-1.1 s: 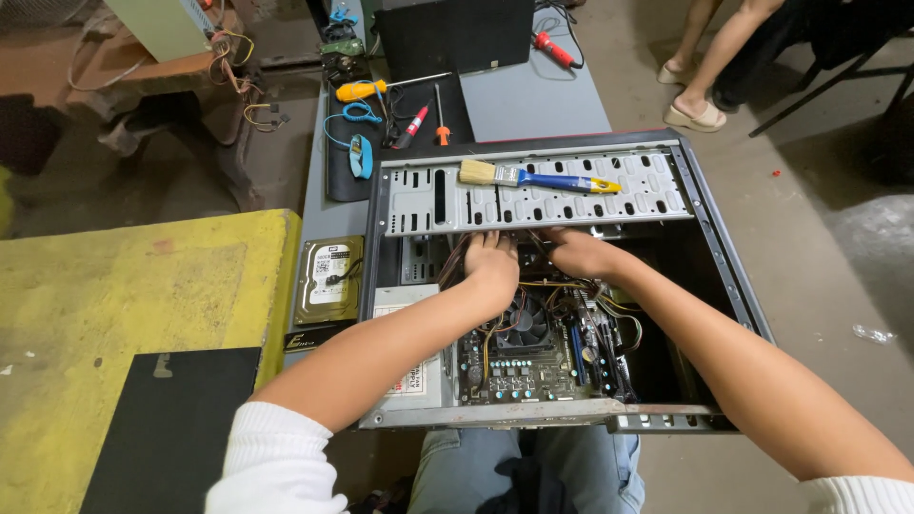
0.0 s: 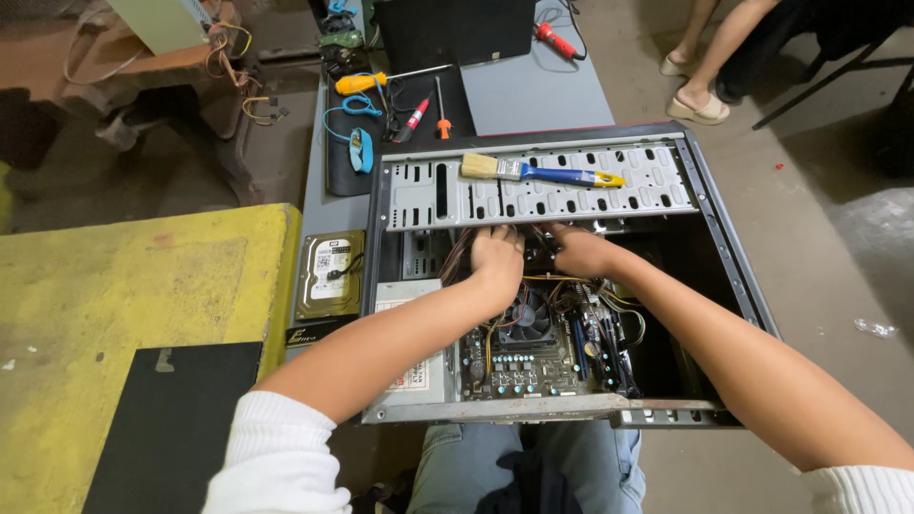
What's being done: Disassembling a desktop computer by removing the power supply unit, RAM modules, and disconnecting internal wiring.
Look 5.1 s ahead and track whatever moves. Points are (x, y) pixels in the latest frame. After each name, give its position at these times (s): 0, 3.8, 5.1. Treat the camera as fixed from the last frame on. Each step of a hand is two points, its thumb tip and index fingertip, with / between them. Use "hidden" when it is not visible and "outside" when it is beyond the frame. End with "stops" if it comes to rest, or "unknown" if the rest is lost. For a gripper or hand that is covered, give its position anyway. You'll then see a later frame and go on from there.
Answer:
black RAM module with gold logo: (318, 333) (327, 330) (548, 290)
left hand: (507, 256)/(518, 239) (307, 325)/(284, 294) (500, 255)/(505, 249)
right hand: (562, 258)/(540, 231) (710, 331)/(695, 310) (593, 315)/(582, 295)

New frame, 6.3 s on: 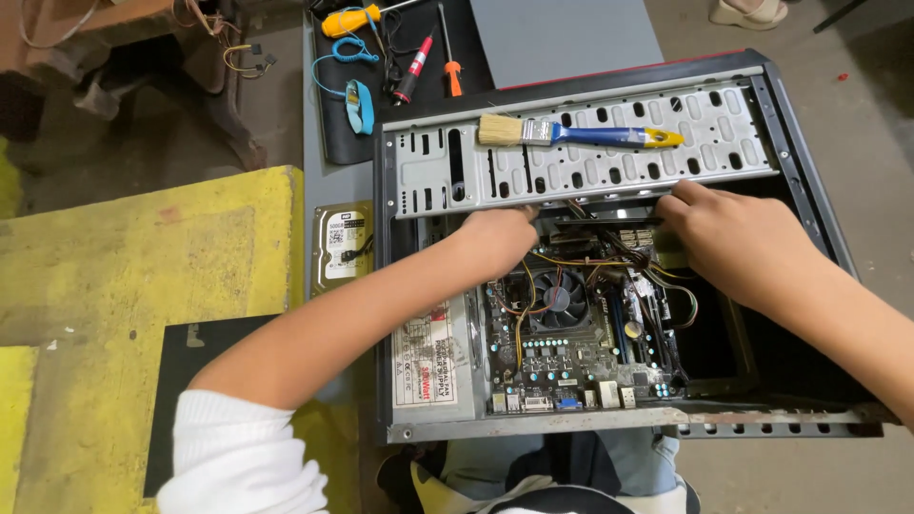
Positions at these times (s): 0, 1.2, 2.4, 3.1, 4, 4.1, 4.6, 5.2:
black RAM module with gold logo: (600, 221) (685, 230) (562, 245) (553, 253) stops
left hand: (496, 248)/(520, 243) (542, 251)/(603, 247) (506, 248)/(511, 259) stops
right hand: (696, 239)/(690, 232) (762, 255)/(775, 260) (598, 247)/(591, 246) (583, 257)/(577, 253) (595, 255)/(582, 251) (595, 255)/(582, 250) stops

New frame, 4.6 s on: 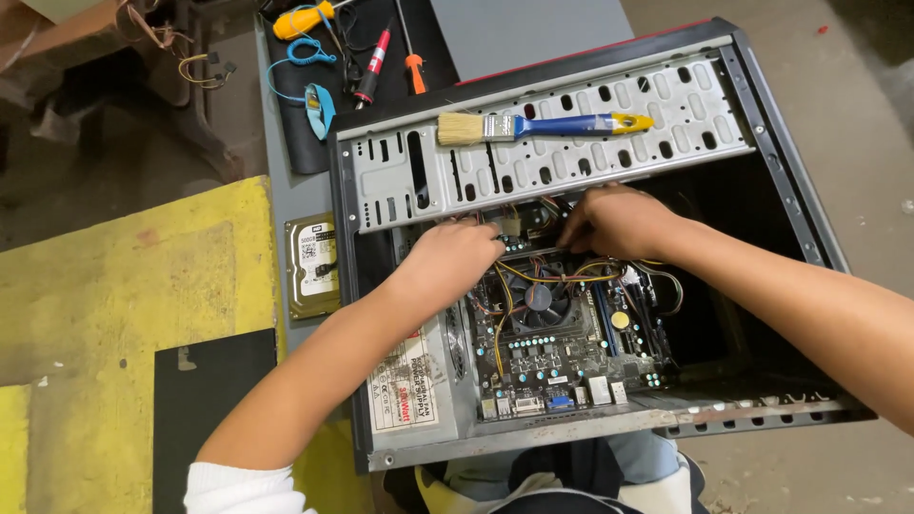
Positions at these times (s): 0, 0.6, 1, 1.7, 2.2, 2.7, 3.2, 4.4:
left hand: (481, 249)/(484, 260) (481, 251)/(484, 260) (475, 269)/(485, 262) (487, 241)/(494, 249) (493, 236)/(499, 248) (473, 246)/(484, 256) (467, 276)/(474, 280) (477, 274)/(485, 271)
right hand: (570, 248)/(560, 244) (565, 246)/(560, 245) (558, 250)/(563, 244) (564, 252)/(600, 237) (559, 255)/(598, 236) (552, 251)/(565, 237) (558, 261)/(533, 267) (541, 261)/(529, 274)

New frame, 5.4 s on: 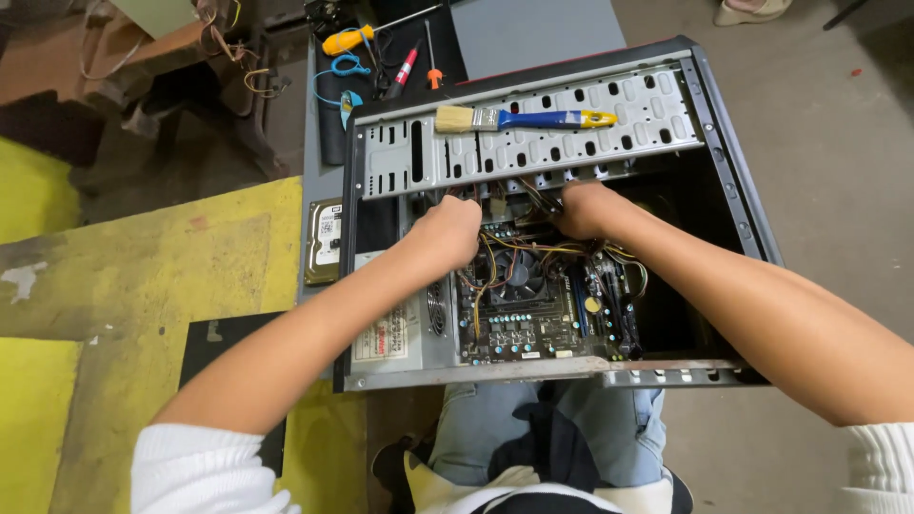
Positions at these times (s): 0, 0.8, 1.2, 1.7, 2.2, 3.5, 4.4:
left hand: (464, 237)/(458, 246) (378, 239)/(397, 225) (406, 227)/(422, 226) (411, 230)/(425, 229) (415, 229)/(425, 229) (462, 236)/(470, 242) (461, 236)/(465, 247)
right hand: (550, 220)/(571, 216) (541, 230)/(574, 233) (542, 230)/(566, 235) (544, 234)/(574, 237) (551, 234)/(574, 238) (571, 215)/(569, 207) (569, 222)/(570, 217)

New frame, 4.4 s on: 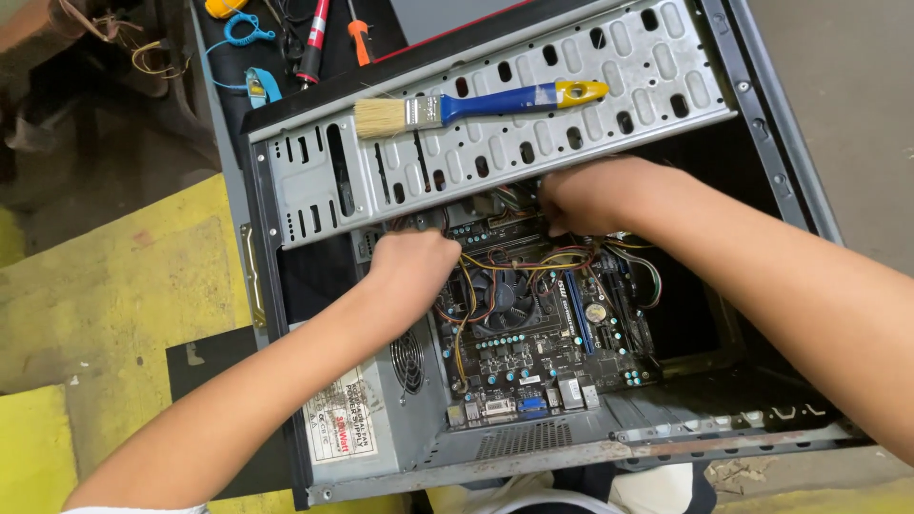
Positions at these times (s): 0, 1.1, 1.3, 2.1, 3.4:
left hand: (428, 257)/(434, 273) (432, 250)/(437, 266) (433, 249)/(438, 265) (438, 246)/(447, 259) (433, 241)/(444, 261)
right hand: (559, 226)/(559, 214) (542, 241)/(541, 235) (543, 244)/(542, 234) (534, 250)/(536, 241) (539, 245)/(540, 243)

